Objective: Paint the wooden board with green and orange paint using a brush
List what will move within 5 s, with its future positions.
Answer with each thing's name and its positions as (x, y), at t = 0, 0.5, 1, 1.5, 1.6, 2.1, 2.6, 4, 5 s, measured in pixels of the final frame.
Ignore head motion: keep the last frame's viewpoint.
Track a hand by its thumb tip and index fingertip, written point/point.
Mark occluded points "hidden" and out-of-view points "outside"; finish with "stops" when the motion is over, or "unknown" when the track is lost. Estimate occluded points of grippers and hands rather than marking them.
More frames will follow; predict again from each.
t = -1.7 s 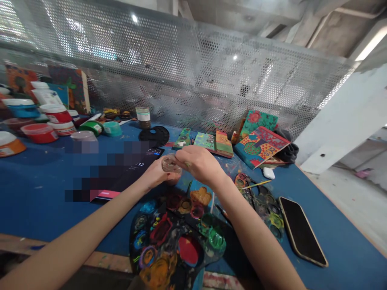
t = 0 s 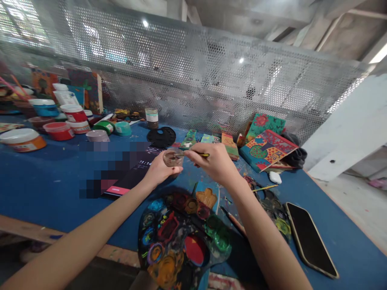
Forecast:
small clear plastic cup: (173, 160) (176, 162) (175, 161) (178, 162) (179, 162) stops
yellow-handled paintbrush: (197, 153) (191, 155) (198, 156) (197, 158) (198, 158) (198, 158) (194, 162) (199, 156) (199, 159)
left hand: (180, 161)/(178, 154) (183, 164)/(181, 156) (181, 161)/(179, 154) (183, 164)/(183, 157) (186, 165)/(185, 157) (185, 166)/(183, 158) (187, 167)/(183, 161) (188, 170)/(186, 159) (187, 166)/(184, 156)
right hand: (184, 151)/(192, 164) (186, 155)/(192, 165) (190, 148)/(194, 163) (187, 151)/(194, 166) (187, 151)/(193, 166) (187, 151)/(196, 165) (181, 155)/(190, 164) (187, 147)/(194, 163) (191, 143)/(200, 162)

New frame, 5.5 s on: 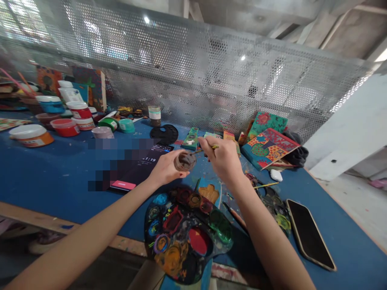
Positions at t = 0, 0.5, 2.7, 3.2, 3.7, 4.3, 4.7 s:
yellow-handled paintbrush: (207, 149) (208, 149) hidden hidden (222, 159) (179, 143) (178, 147)
large black paint palette: (185, 233) (185, 233) hidden hidden hidden (155, 215) (154, 217)

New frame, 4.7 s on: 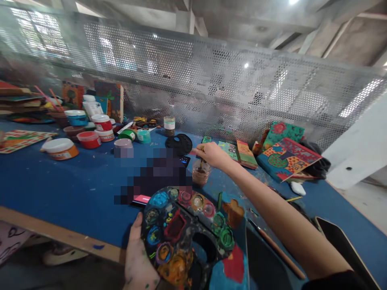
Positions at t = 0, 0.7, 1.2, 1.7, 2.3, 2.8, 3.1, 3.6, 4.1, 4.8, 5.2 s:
small clear plastic cup: (201, 173) (201, 173) (201, 173) (201, 173) (199, 170) (196, 173) (196, 176) (196, 179) (194, 178) (196, 174) (194, 173)
yellow-handled paintbrush: (201, 159) (202, 159) (203, 158) (202, 160) (212, 160) (211, 165) (213, 164) (211, 168) (209, 169) (219, 165) (213, 174)
large black paint palette: (184, 234) (184, 238) (183, 245) (181, 255) (182, 246) stops
right hand: (192, 150)/(199, 159) (193, 151)/(199, 160) (194, 150)/(200, 160) (193, 151)/(199, 160) (203, 154)/(208, 165) (203, 160)/(210, 171) (202, 161)/(210, 172) (200, 163)/(207, 174) (198, 166)/(204, 176) (208, 160)/(214, 171) (206, 168)/(207, 174)

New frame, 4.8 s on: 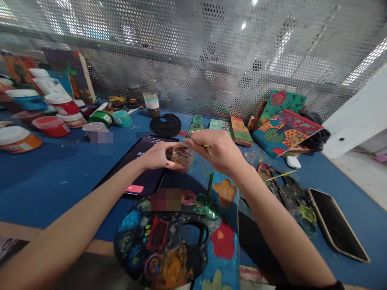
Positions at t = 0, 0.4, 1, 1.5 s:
small clear plastic cup: (182, 157) (180, 157) (181, 150) (179, 148)
yellow-handled paintbrush: (202, 146) (196, 157) (202, 142) (194, 139)
left hand: (183, 169)/(189, 152) (184, 166)/(187, 152) (187, 161)/(185, 142) (186, 157)/(182, 140)
right hand: (186, 141)/(196, 154) (187, 150)/(190, 157) (194, 144)/(198, 147) (194, 142)/(194, 147)

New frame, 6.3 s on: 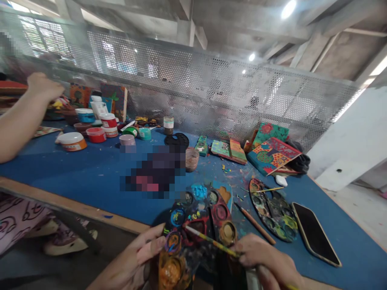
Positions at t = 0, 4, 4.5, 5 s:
yellow-handled paintbrush: (227, 250) hidden (244, 240) (237, 262)
large black paint palette: (197, 234) (195, 235) (200, 242) (202, 240)
left hand: (171, 229)/(178, 225) (170, 230)/(178, 220) (173, 236)/(185, 231) (174, 245)/(184, 240)

